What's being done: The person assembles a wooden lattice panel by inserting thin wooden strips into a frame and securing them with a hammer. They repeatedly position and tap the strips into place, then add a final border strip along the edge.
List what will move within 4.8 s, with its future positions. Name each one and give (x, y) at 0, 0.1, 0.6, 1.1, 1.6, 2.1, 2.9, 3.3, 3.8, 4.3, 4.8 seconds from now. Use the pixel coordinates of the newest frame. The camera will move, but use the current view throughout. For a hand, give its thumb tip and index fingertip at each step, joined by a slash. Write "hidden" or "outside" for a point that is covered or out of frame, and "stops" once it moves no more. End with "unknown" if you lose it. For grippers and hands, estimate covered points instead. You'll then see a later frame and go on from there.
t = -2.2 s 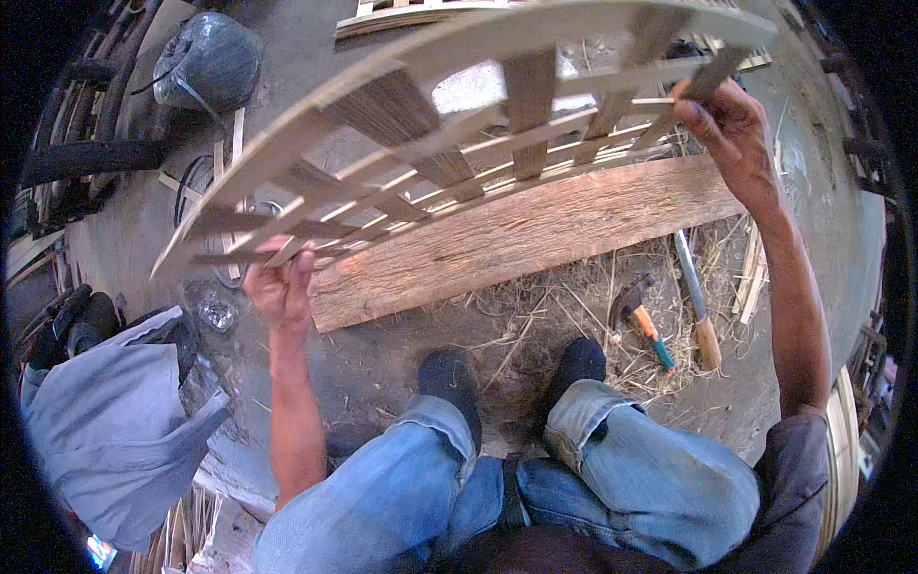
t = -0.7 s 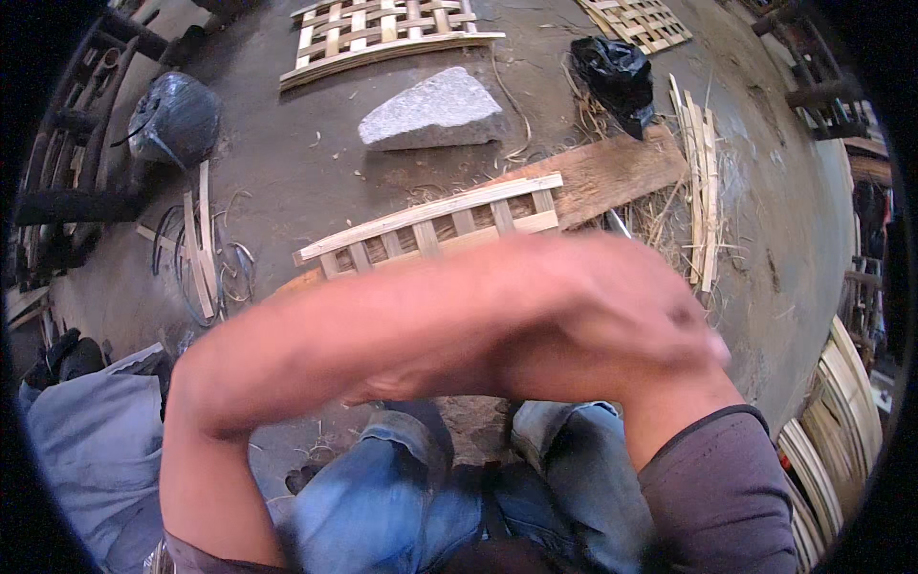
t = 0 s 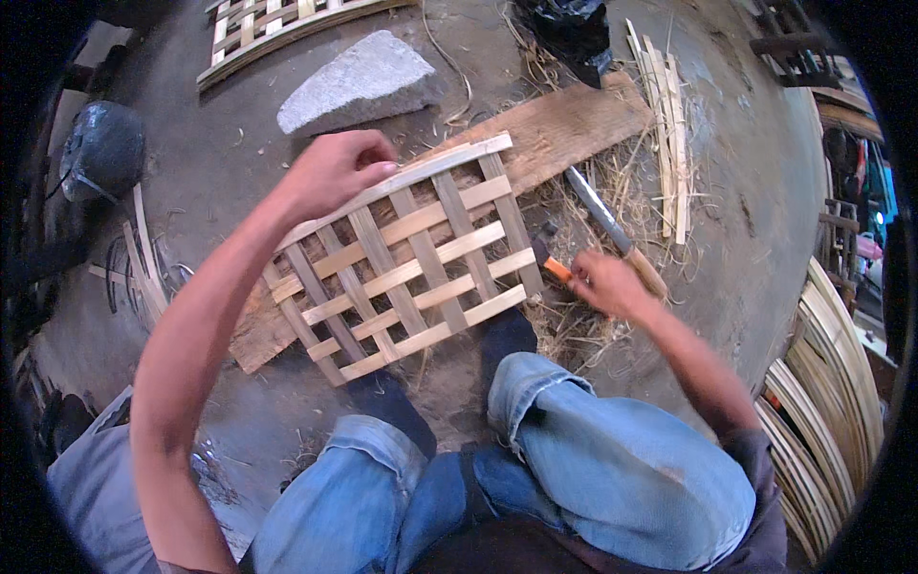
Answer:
claw hammer with orange and teal handle: (561, 271) (563, 272) (586, 206) (544, 165) (543, 164) (540, 155) (532, 172) (553, 159) stops
left hand: (390, 168)/(386, 161) (424, 159)/(417, 149) (439, 165)/(423, 157) (448, 168)/(427, 161) (455, 164)/(428, 147) (456, 169)/(428, 156) (457, 174)/(431, 163) (466, 155)/(442, 136) (639, 61)/(618, 45) (469, 162)/(444, 144) (471, 164)/(444, 145)
right hand: (577, 284)/(583, 275) (571, 287)/(576, 272) (580, 220)/(582, 206) (542, 183)/(548, 173) (539, 177)/(543, 159) (540, 168)/(550, 156) (538, 177)/(549, 169) (543, 170)/(542, 159) (596, 195)/(595, 186) (540, 169)/(547, 165) (534, 176)/(547, 171)

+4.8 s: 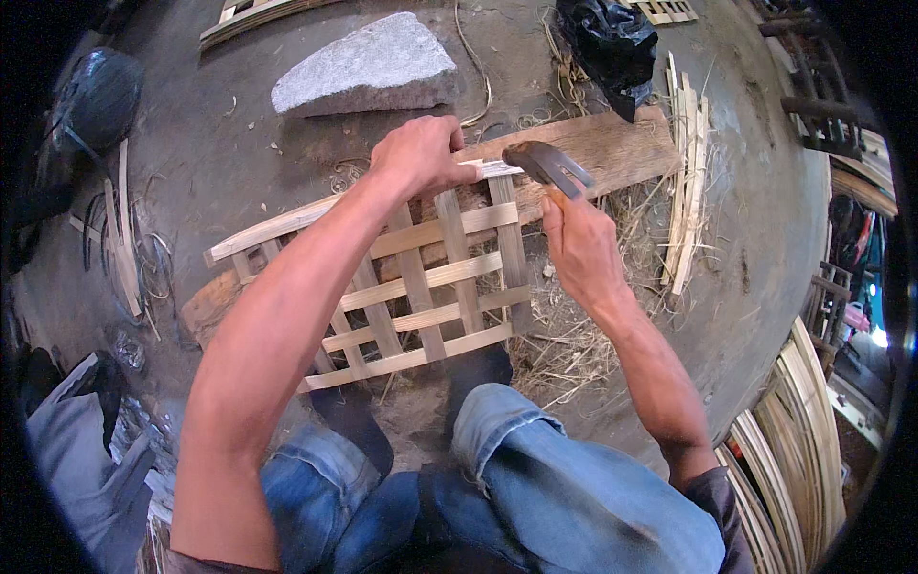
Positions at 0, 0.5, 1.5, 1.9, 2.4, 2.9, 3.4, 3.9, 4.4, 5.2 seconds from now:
woven wooden lattice panel: (399, 280) (374, 286) (366, 291) (366, 291) (370, 289) (369, 292) stops
claw hammer with orange and teal handle: (558, 197) (511, 214) (476, 217) (462, 195) (470, 196) (456, 212) (449, 190) (426, 212) (422, 210) (449, 220)
left hand: (472, 179)/(447, 152) (354, 162)/(339, 139) (353, 207)/(339, 199) (352, 206)/(337, 198) (363, 204)/(342, 194) (356, 207)/(339, 197) (352, 206)/(335, 198) stops
right hand: (539, 207)/(554, 203) (503, 223)/(514, 206) (458, 225)/(473, 208) (457, 211)/(466, 191) (458, 210)/(473, 199) (442, 220)/(460, 209) (437, 196)/(450, 196) (417, 221)/(430, 212) (416, 225)/(432, 212) (423, 231)/(441, 219)

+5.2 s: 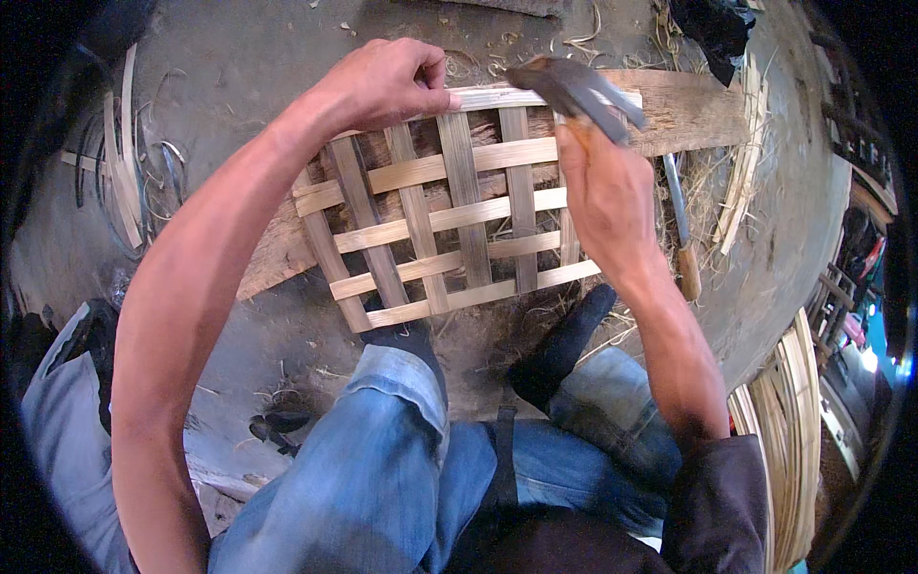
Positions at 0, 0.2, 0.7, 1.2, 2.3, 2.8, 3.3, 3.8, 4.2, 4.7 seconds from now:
woven wooden lattice panel: (468, 210) (465, 214) (466, 210) (466, 209) (525, 195) stops
claw hammer with orange and teal handle: (581, 133) (561, 134) (554, 128) (569, 133) (561, 134) (517, 130) (521, 125) (570, 113) (499, 134) (532, 149)
left hand: (454, 106)/(421, 98) (453, 104)/(421, 95) (455, 104)/(418, 96) (456, 104)/(419, 98) (422, 109)/(401, 105) (416, 112)/(394, 107) (412, 116)/(388, 110) (404, 124)/(379, 118) stops
right hand: (551, 139)/(568, 131) (547, 139)/(564, 128) (539, 135)/(554, 128) (553, 136)/(569, 128) (544, 136)/(554, 127) (500, 133)/(522, 130) (507, 136)/(528, 132) (527, 119)/(531, 123) (487, 132)/(500, 128) (508, 152)/(517, 137)

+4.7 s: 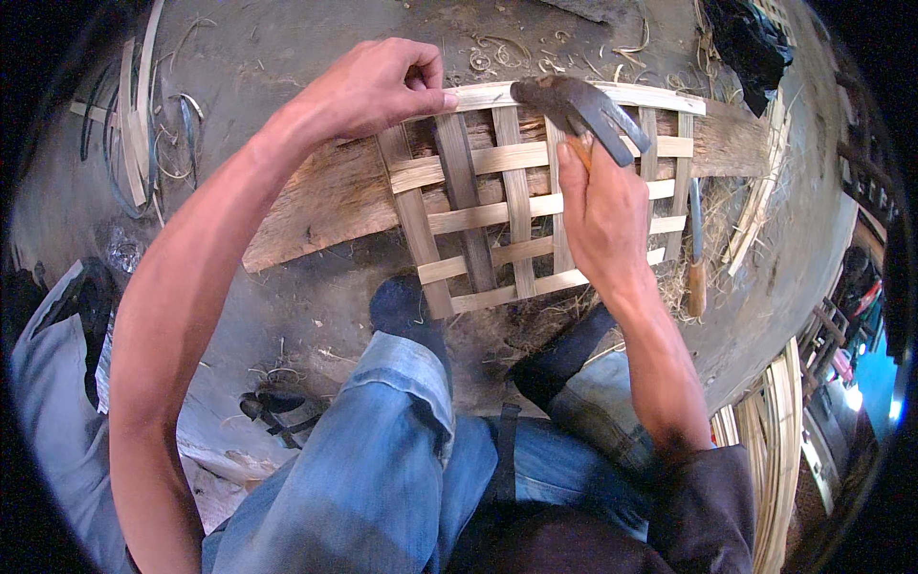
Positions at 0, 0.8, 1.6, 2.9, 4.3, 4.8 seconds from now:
woven wooden lattice panel: (556, 198) (554, 202) (559, 206) (566, 207) (614, 188) (620, 199)
claw hammer with orange and teal handle: (581, 149) (566, 136) (562, 129) (574, 135) (748, 198) (604, 166)
left hand: (451, 101)/(420, 95) (450, 103)/(416, 96) (451, 107)/(415, 99) (444, 105)/(406, 99) (419, 82)/(401, 66) (452, 135)/(420, 103)
right hand: (558, 148)/(566, 135) (540, 140)/(559, 128) (553, 135)/(560, 113) (555, 133)/(573, 122) (725, 187)/(734, 184) (593, 176)/(596, 151)

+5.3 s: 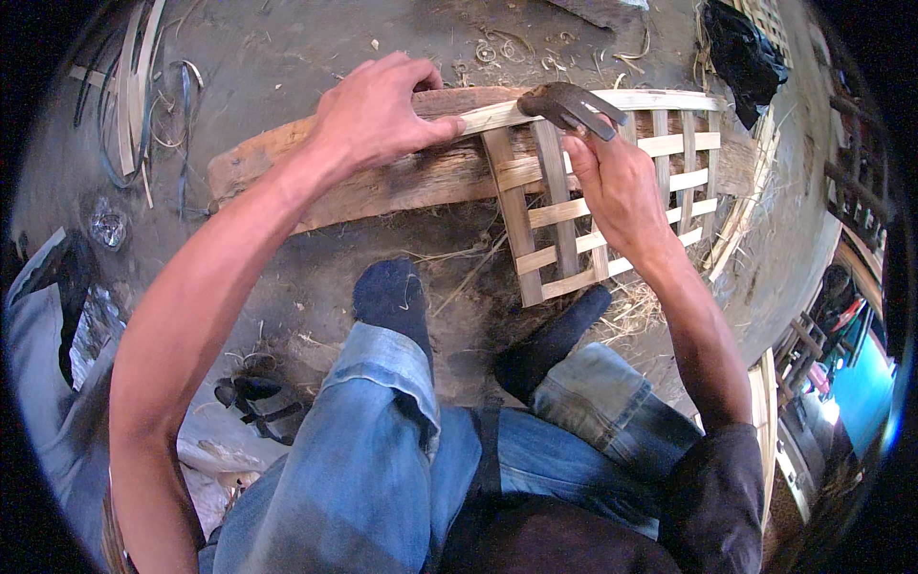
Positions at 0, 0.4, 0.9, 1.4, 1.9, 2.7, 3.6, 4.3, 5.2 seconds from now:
claw hammer with orange and teal handle: (581, 136) (590, 160) (574, 186) (581, 155) (546, 146) (536, 123) (561, 135) (557, 149) (571, 153)
left hand: (451, 124)/(422, 90) (508, 76)/(478, 51) (546, 101)/(521, 67) (451, 121)/(439, 85) (443, 119)/(427, 88) (444, 122)/(416, 84) (451, 132)/(421, 96) (459, 133)/(437, 87) (455, 128)/(437, 78)
right hand: (568, 141)/(570, 128) (577, 162)/(581, 152) (561, 190)/(564, 182) (570, 158)/(572, 149) (537, 153)/(534, 122) (552, 144)/(548, 122) (558, 142)/(555, 131) (540, 150)/(545, 132) (555, 161)/(565, 146)

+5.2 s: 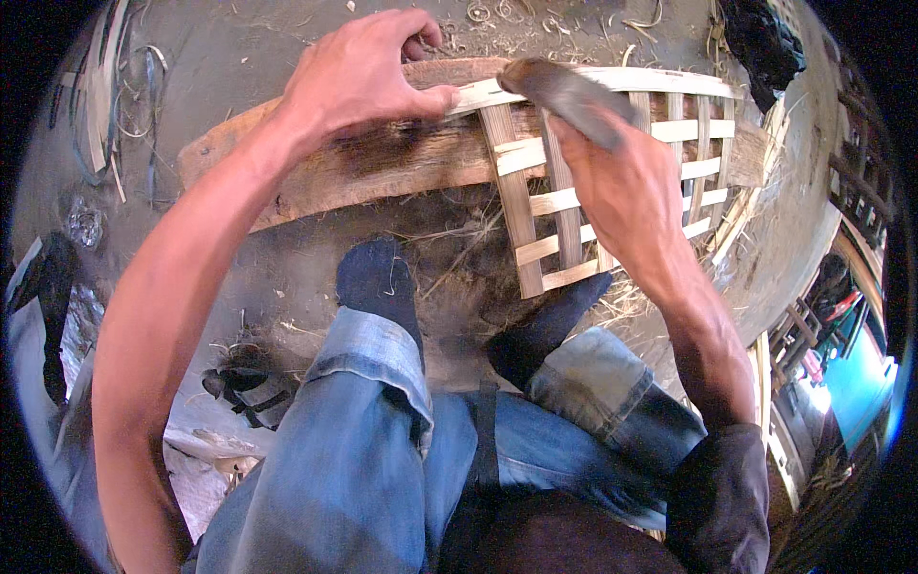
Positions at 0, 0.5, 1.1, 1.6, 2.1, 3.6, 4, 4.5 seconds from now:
woven wooden lattice panel: (618, 177) (623, 176) (623, 178) (623, 181) (612, 183) (624, 169) (624, 176) (671, 175)
claw hammer with orange and teal handle: (581, 125) (612, 122) (594, 132) (609, 115) (564, 129) (747, 186) (741, 189) (756, 222)
left hand: (448, 93)/(429, 39) (457, 96)/(434, 38) (460, 100)/(439, 36) (453, 98)/(438, 33) (447, 103)/(449, 33) (400, 132)/(400, 78) (432, 124)/(448, 88) (402, 58)/(414, 21)
right hand: (563, 133)/(574, 116) (578, 121)/(579, 90) (558, 122)/(563, 106) (572, 111)/(579, 84) (550, 125)/(556, 112) (747, 185)/(754, 182) (710, 189)/(703, 197) (786, 187)/(779, 176)

